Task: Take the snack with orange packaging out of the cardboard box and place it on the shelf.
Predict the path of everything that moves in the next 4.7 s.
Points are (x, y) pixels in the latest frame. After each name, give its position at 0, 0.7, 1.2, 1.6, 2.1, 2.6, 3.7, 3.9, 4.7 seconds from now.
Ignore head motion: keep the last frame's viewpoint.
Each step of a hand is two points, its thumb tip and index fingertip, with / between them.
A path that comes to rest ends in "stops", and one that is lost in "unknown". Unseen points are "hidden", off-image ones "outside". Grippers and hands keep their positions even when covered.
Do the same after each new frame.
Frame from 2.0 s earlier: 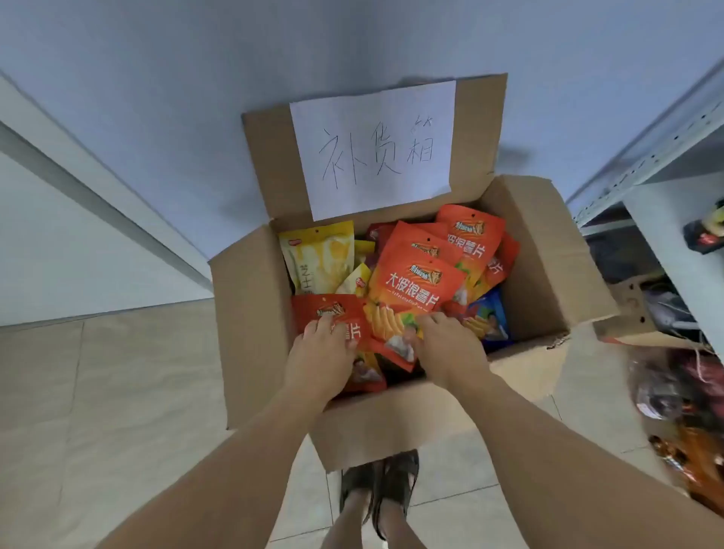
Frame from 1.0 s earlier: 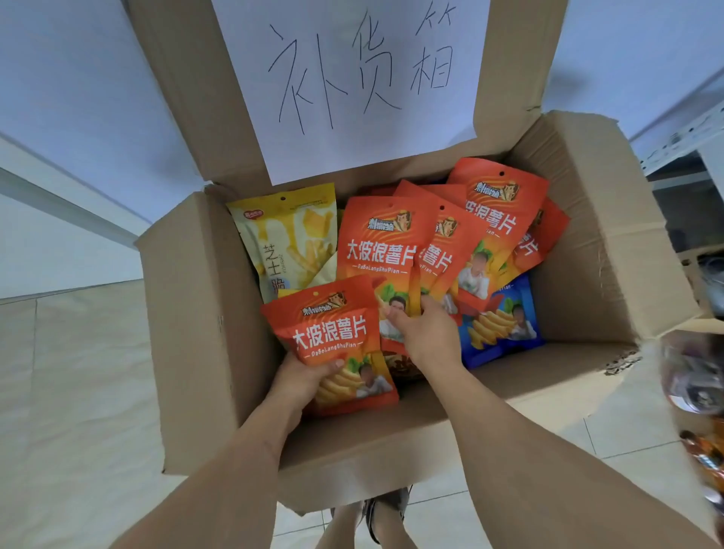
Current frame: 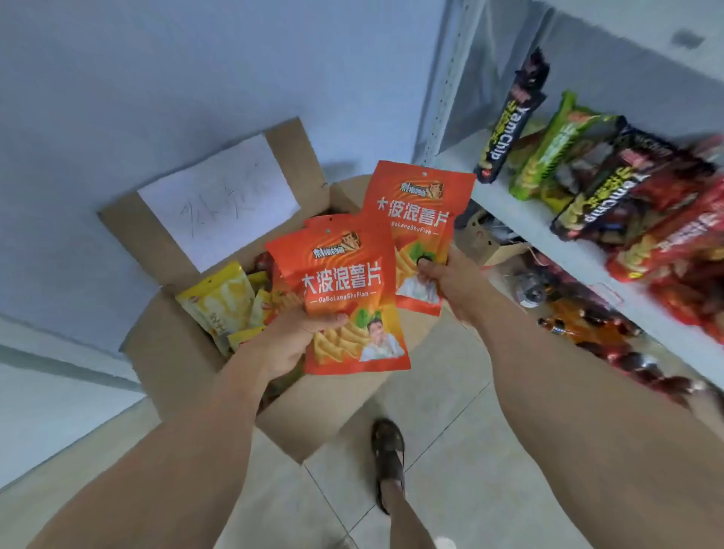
orange chip bag: (414, 232) outside outside outside outside outside outside stops
orange chip bag: (345, 294) outside outside outside outside outside outside outside outside
left hand: (352, 323)/(351, 305) outside outside outside outside outside outside outside outside
right hand: (418, 266)/(414, 257) outside outside outside outside outside outside outside outside

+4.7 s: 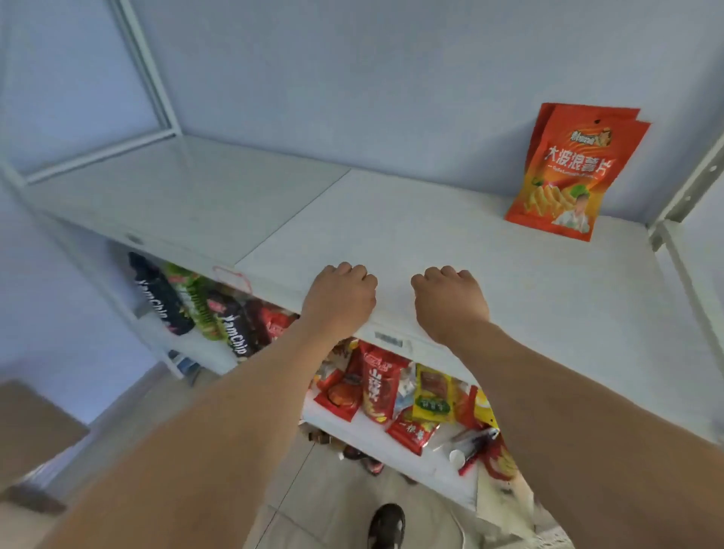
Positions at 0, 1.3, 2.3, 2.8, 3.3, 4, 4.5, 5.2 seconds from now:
left hand: (369, 290)/(363, 288) outside outside outside outside outside outside outside
right hand: (429, 294)/(420, 285) outside outside outside outside outside outside outside

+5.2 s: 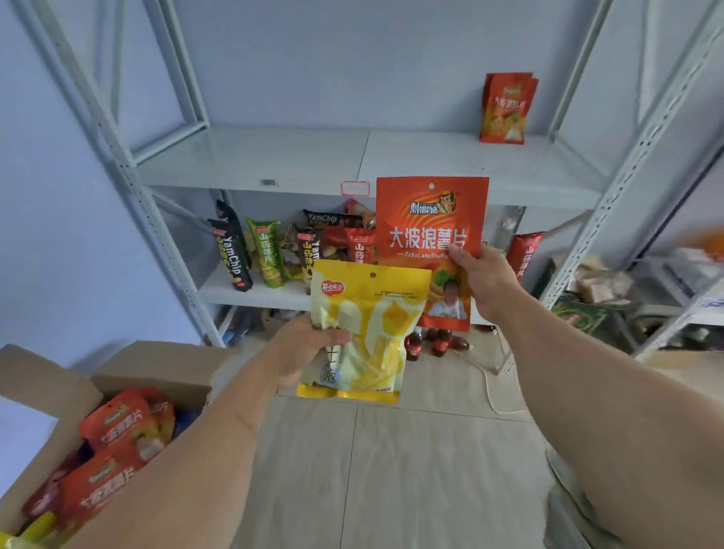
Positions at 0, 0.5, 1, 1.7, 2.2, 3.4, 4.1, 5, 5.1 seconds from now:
orange chip bag: (430, 247) (517, 170) (523, 124) (515, 115) (508, 119) (506, 110) stops
yellow cheese snack bag: (362, 331) (470, 216) (486, 142) (488, 111) (484, 107) (459, 101) stops
left hand: (349, 340)/(356, 330) (452, 230)/(454, 225) (469, 155)/(469, 154) (472, 123)/(473, 121) (469, 120)/(469, 117) (452, 113)/(451, 111) (420, 131)/(415, 131) (266, 297)/(261, 304) (237, 327)/(231, 335)
right hand: (448, 245)/(445, 253) (530, 170)/(525, 178) (531, 125)/(528, 131) (522, 110)/(519, 118) (516, 109)/(524, 116) (466, 138)/(467, 141) (450, 147)/(453, 146) (298, 259)/(297, 262) (279, 294)/(281, 292)

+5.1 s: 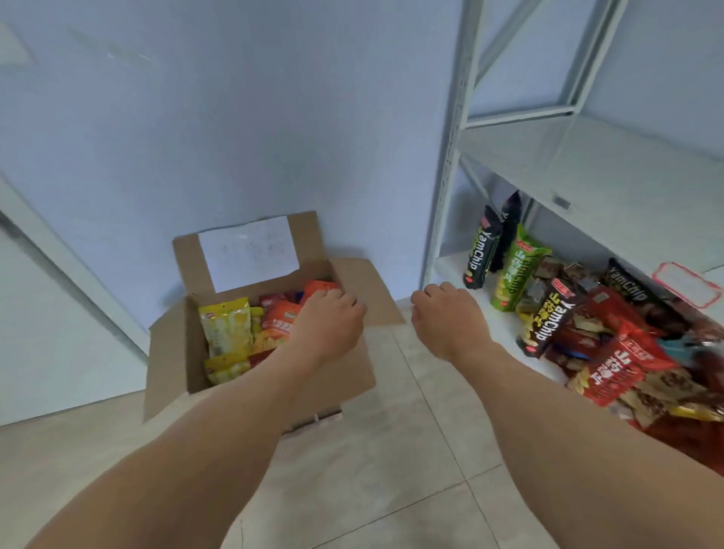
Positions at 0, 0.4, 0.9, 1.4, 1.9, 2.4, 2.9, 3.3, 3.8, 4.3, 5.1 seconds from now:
orange chip bag: (318, 292) (318, 292) (318, 292) (316, 308) (316, 305) (335, 268) (443, 305) outside outside outside outside
orange chip bag: (279, 324) (279, 324) (279, 324) (289, 336) (283, 341) (269, 301) (330, 343) (539, 403) outside outside outside
left hand: (360, 313)/(355, 313) (253, 303)/(253, 304) (252, 307)/(249, 305) (289, 326)/(277, 329) (279, 332)/(278, 329) (262, 282)/(270, 288) (294, 317)/(312, 316) (534, 389)/(546, 380) outside outside outside
right hand: (425, 320)/(428, 320) (302, 300)/(306, 301) (298, 302)/(304, 309) (315, 306)/(332, 315) (319, 304)/(318, 307) (329, 269)/(329, 269) (415, 311)/(410, 316) outside outside outside outside

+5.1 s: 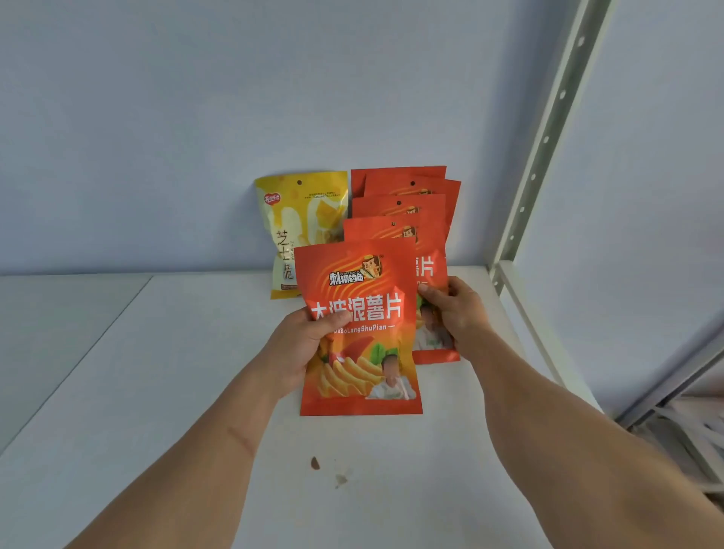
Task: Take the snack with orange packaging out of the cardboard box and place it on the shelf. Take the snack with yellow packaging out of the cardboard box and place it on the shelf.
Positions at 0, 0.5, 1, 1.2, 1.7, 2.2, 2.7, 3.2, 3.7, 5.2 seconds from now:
orange chip bag: (407, 283) (414, 230) stops
orange chip bag: (359, 327) (394, 296) (403, 287) (401, 295) (379, 356) stops
left hand: (353, 310)/(351, 301) (393, 282)/(385, 278) (400, 274)/(389, 267) (394, 268)/(373, 264) outside unknown
right hand: (419, 279)/(426, 283) (460, 297)/(454, 304) (431, 311)/(449, 310) (436, 316)/(456, 308) (331, 537)/(336, 503) outside unknown

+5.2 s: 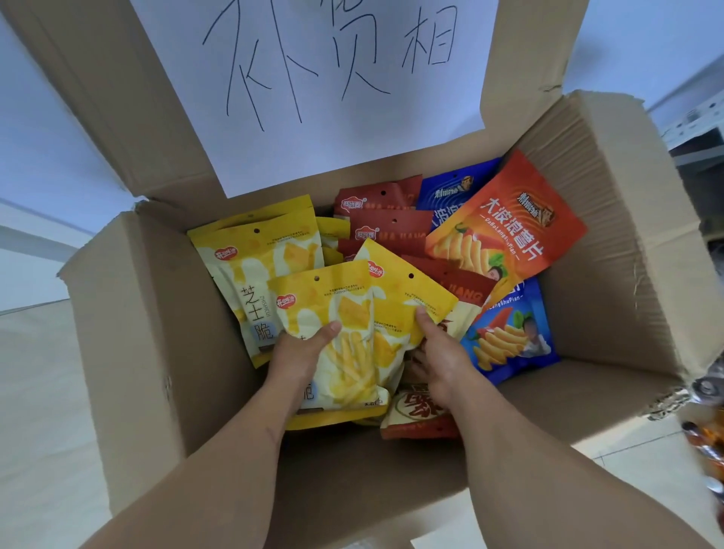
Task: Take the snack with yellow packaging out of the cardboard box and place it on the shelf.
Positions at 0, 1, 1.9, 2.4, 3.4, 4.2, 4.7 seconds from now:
yellow cheese snack bag: (328, 343) (394, 320) hidden hidden hidden hidden hidden
yellow cheese snack bag: (396, 311) (507, 274) hidden hidden hidden hidden hidden
left hand: (339, 320)/(325, 312) (413, 304)/(397, 283) unknown
right hand: (414, 306)/(410, 321) (498, 278)/(482, 271) unknown

